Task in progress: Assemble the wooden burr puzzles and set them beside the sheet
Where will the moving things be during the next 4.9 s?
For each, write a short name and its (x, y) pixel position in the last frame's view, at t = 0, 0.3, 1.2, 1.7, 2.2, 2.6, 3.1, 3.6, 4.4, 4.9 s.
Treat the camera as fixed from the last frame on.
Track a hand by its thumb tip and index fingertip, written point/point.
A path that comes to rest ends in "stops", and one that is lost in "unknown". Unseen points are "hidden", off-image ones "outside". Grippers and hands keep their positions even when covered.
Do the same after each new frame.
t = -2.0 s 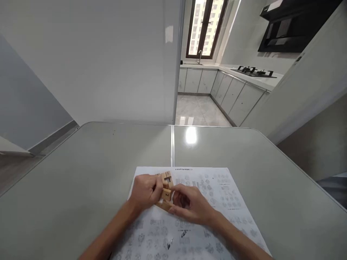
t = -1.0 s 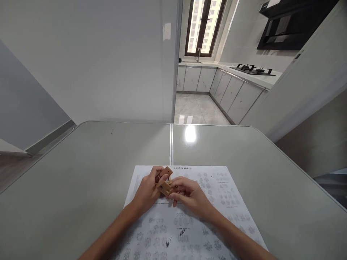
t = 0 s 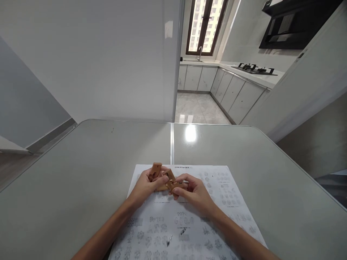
dark slotted wooden slat marked 1: (156, 172) (147, 167) (149, 166) (147, 166) (147, 167) (148, 169) (150, 170) (151, 170) (156, 171) (155, 171)
dark notched wooden slat marked 2: (171, 179) (161, 178) (159, 169) (161, 171) (164, 172) (166, 174) (166, 174) (166, 175) (167, 181) (168, 181)
dark slotted wooden slat marked 3: (175, 186) (172, 177) (179, 170) (170, 188) (171, 185) (173, 183) (173, 185) (173, 187) stops
left hand: (168, 176)/(167, 175) (158, 164)/(155, 173) (159, 164)/(159, 172) (161, 166)/(156, 169) (164, 170)/(159, 172) (166, 173)/(158, 173) (166, 175)/(159, 176) (167, 174)/(161, 172) (166, 171)/(167, 168) (167, 171)/(167, 169)
right hand: (174, 189)/(175, 185) (181, 175)/(177, 176) (186, 171)/(185, 174) (178, 181)/(177, 183) (176, 183)/(178, 182) (176, 185)/(179, 181) (176, 187)/(179, 183) (178, 186)/(181, 185) (179, 183)/(184, 190) (180, 184)/(184, 191)

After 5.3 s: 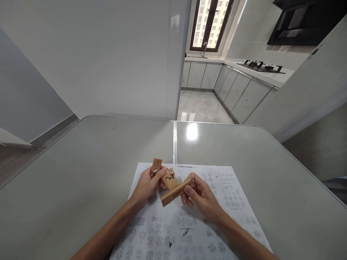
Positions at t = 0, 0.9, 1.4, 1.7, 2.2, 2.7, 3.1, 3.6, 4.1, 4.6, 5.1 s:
dark slotted wooden slat marked 1: (156, 168) (155, 169) (160, 175) (159, 175) (156, 173) (157, 173) (159, 172) (160, 171) (156, 169) (153, 166) (153, 163)
dark notched wooden slat marked 2: (171, 183) (168, 186) (173, 199) (171, 201) (170, 198) (170, 199) (170, 197) (171, 196) (171, 187) (172, 175) (172, 175)
dark slotted wooden slat marked 3: (177, 191) (171, 193) (171, 194) (170, 196) (170, 197) (169, 197) (170, 195) (170, 193) (170, 186) (175, 178) (176, 178)
left hand: (168, 167)/(166, 174) (169, 169)/(168, 174) (173, 174)/(172, 180) (172, 174)/(173, 180) (170, 172)/(170, 177) (170, 171)/(171, 177) (171, 171)/(171, 178) (172, 172)/(172, 179) (168, 167)/(169, 171) (161, 161)/(165, 164) (153, 157)/(161, 158)
right hand: (186, 184)/(190, 192) (181, 188)/(180, 193) (180, 191)/(180, 194) (179, 196)/(182, 198) (177, 200)/(177, 198) (178, 198)/(181, 200) (179, 195)/(177, 195) (179, 193)/(177, 195) (179, 189)/(177, 186) (181, 181)/(180, 191) (182, 183)/(181, 190)

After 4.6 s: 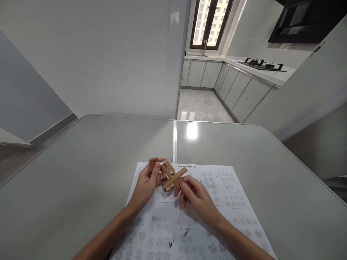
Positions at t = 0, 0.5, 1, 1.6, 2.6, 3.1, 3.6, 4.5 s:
dark slotted wooden slat marked 1: (152, 166) (152, 163) (155, 161) (166, 190) (167, 205) (171, 204) (178, 185) (173, 187)
dark notched wooden slat marked 2: (172, 175) (172, 175) (170, 184) (163, 212) (162, 219) (161, 215) (168, 189) (169, 186)
dark slotted wooden slat marked 3: (175, 178) (176, 178) (176, 184) (175, 203) (175, 201) (175, 197) (176, 185) (173, 182)
left hand: (161, 161)/(165, 163) (153, 156)/(161, 158) (155, 157)/(155, 169) (165, 172)/(168, 189) (173, 186)/(171, 186) (175, 181)/(177, 188) (163, 169)/(175, 172) (177, 204)/(175, 173)
right hand: (181, 182)/(180, 191) (182, 183)/(181, 190) (183, 182)/(179, 186) (179, 193)/(175, 199) (175, 198)/(174, 207) (177, 196)/(173, 201) (184, 184)/(180, 189) (183, 188)/(181, 192)

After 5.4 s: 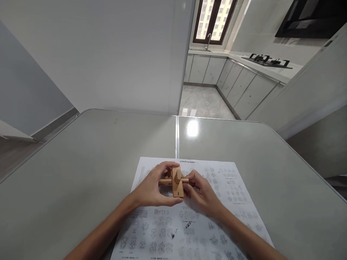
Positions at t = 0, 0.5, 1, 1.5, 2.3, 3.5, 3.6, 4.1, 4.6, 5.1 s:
dark slotted wooden slat marked 1: (177, 182) (177, 183) (178, 184) (181, 180) (179, 181) (174, 179) (174, 179) (200, 152) (224, 150) (222, 154)
dark notched wooden slat marked 2: (173, 181) (172, 182) (174, 184) (176, 178) (175, 178) (175, 176) (175, 175) (200, 152) (224, 150) (222, 154)
dark slotted wooden slat marked 3: (177, 178) (177, 179) (179, 180) (184, 178) (183, 178) (178, 175) (178, 175) (200, 152) (224, 150) (222, 154)
left hand: (180, 202)/(180, 169) (178, 202)/(180, 169) (180, 206)/(181, 169) (178, 190)/(174, 184) (179, 190)/(180, 193) (175, 194)/(177, 167) (175, 194)/(177, 166) (169, 166)/(166, 156) (166, 166)/(165, 163) (172, 176)/(171, 166)
right hand: (184, 183)/(188, 189) (182, 186)/(187, 188) (183, 187)/(189, 189) (184, 181)/(191, 185) (185, 182)/(191, 185) (186, 180)/(191, 184) (186, 180)/(190, 184) (205, 158)/(207, 162) (231, 148)/(234, 154) (230, 149)/(233, 155)

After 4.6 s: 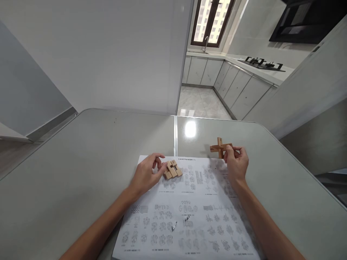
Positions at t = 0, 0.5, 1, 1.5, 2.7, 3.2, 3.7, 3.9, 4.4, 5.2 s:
pale notched wooden block: (172, 170) (172, 170) (172, 170) (172, 170) (174, 169) (170, 161) (160, 156) stops
left hand: (165, 163)/(164, 160) (171, 173)/(170, 163) (174, 179)/(173, 163) (174, 178)/(173, 163) (173, 177)/(175, 165) (168, 165)/(172, 158) (157, 152)/(160, 167) (161, 153)/(165, 161) (160, 156)/(166, 159) (158, 157)/(165, 158)
right hand: (227, 145)/(230, 152) (226, 147)/(229, 152) (226, 149)/(234, 148) (185, 178)/(180, 170) (184, 179)/(181, 174) (182, 181)/(183, 176) (182, 181)/(183, 176) (182, 180)/(183, 176) (182, 179)/(181, 175) (185, 174)/(182, 172)

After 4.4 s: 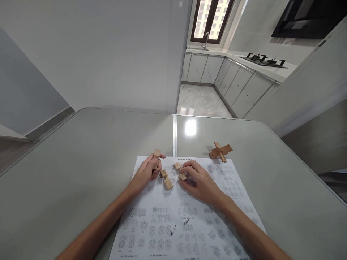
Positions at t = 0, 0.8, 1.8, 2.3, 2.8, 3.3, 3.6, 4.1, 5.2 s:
pale notched wooden block: (156, 159) (155, 159) (169, 164) (175, 168) stops
pale notched wooden block marked 3: (180, 171) (179, 169) (181, 171) (177, 173) (174, 174) (174, 174) (174, 175) (174, 175) (174, 172)
left hand: (158, 157)/(164, 160) (156, 158)/(163, 159) (172, 169)/(177, 173) (176, 178)/(183, 179) (177, 179)/(182, 175) (177, 179)/(179, 164) (177, 180)/(180, 165) (178, 181)/(182, 165) (178, 177)/(181, 164)
right hand: (181, 180)/(180, 176) (184, 175)/(181, 173) (185, 180)/(180, 173) (184, 178)/(177, 172) (183, 175)/(181, 171) (184, 174)/(180, 172) (185, 175)/(180, 173) (185, 174)/(182, 178) (182, 177)/(180, 176)

